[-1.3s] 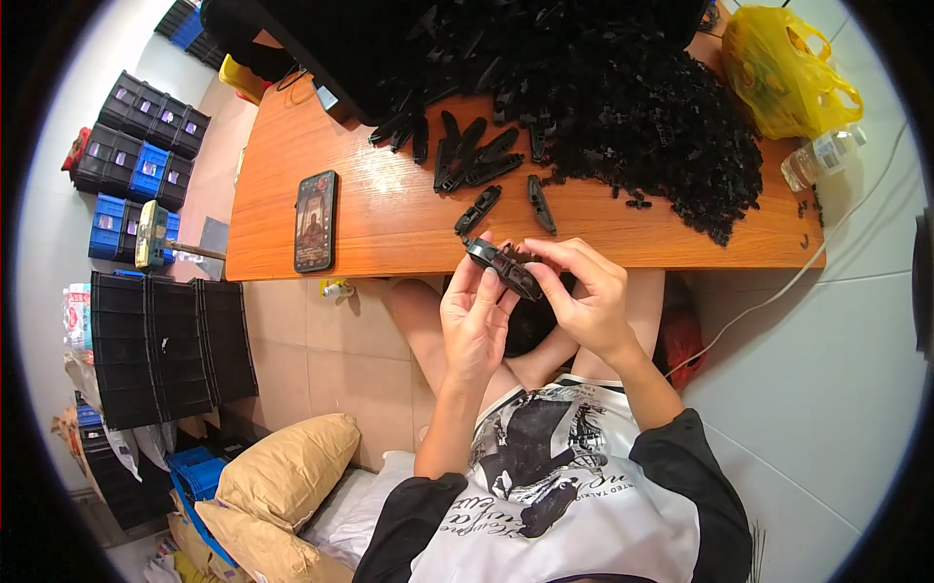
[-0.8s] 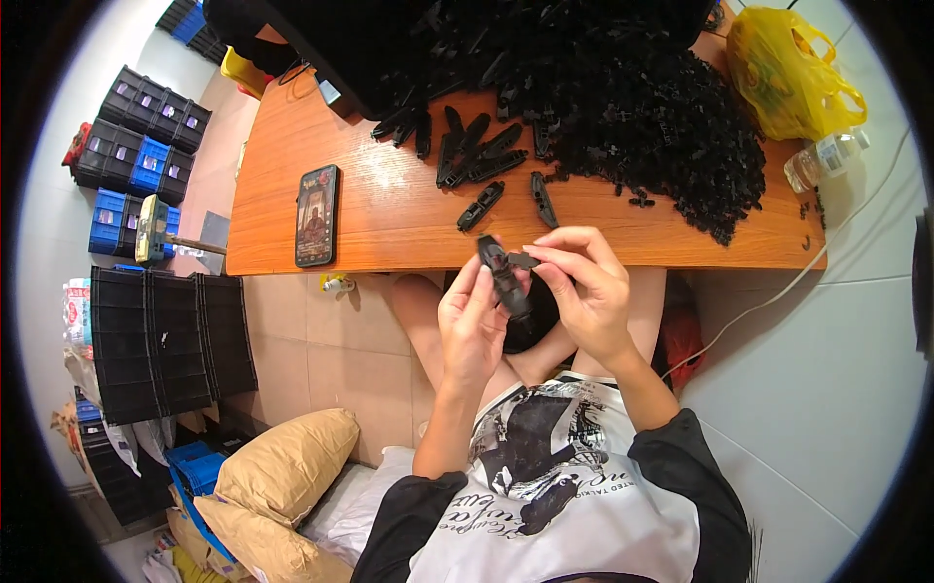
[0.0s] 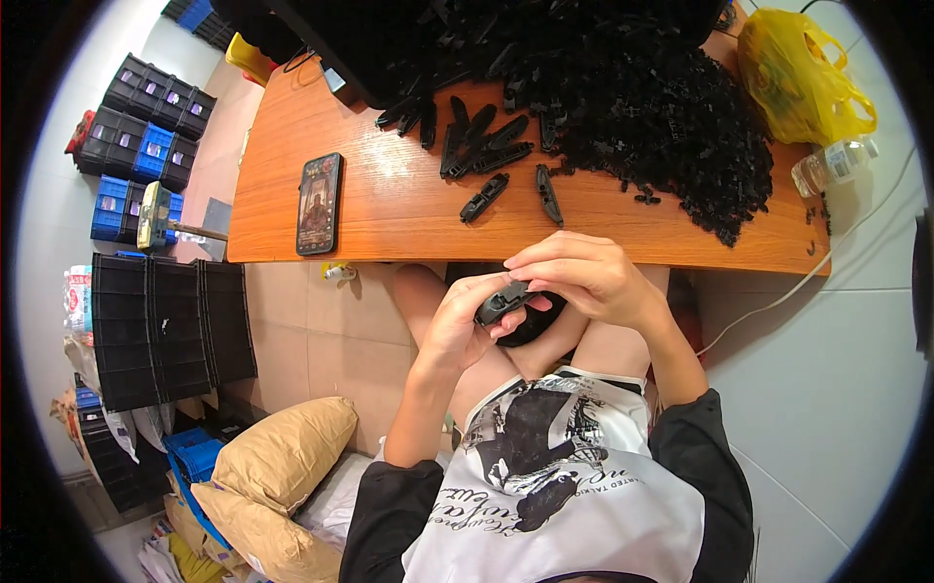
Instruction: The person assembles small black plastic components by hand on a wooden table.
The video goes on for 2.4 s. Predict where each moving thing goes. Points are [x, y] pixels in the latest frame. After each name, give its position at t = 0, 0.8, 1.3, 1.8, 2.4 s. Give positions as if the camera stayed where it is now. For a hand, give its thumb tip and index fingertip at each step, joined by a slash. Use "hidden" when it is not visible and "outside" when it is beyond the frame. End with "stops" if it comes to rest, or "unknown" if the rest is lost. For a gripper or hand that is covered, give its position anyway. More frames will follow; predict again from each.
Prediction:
black oblong plastic housing: [502, 303] [525, 297] [535, 303] [521, 318] hidden
black oblong plastic housing: [485, 197] [485, 197] [485, 197] [485, 197] [482, 227]
left hand: [501, 272]/[536, 293] [510, 276]/[534, 273] [513, 296]/[538, 294] [517, 315]/[520, 297] [463, 243]/[454, 225]
right hand: [535, 289]/[519, 275] [523, 307]/[513, 266] [531, 317]/[524, 258] [587, 257]/[586, 239] [659, 210]/[663, 202]

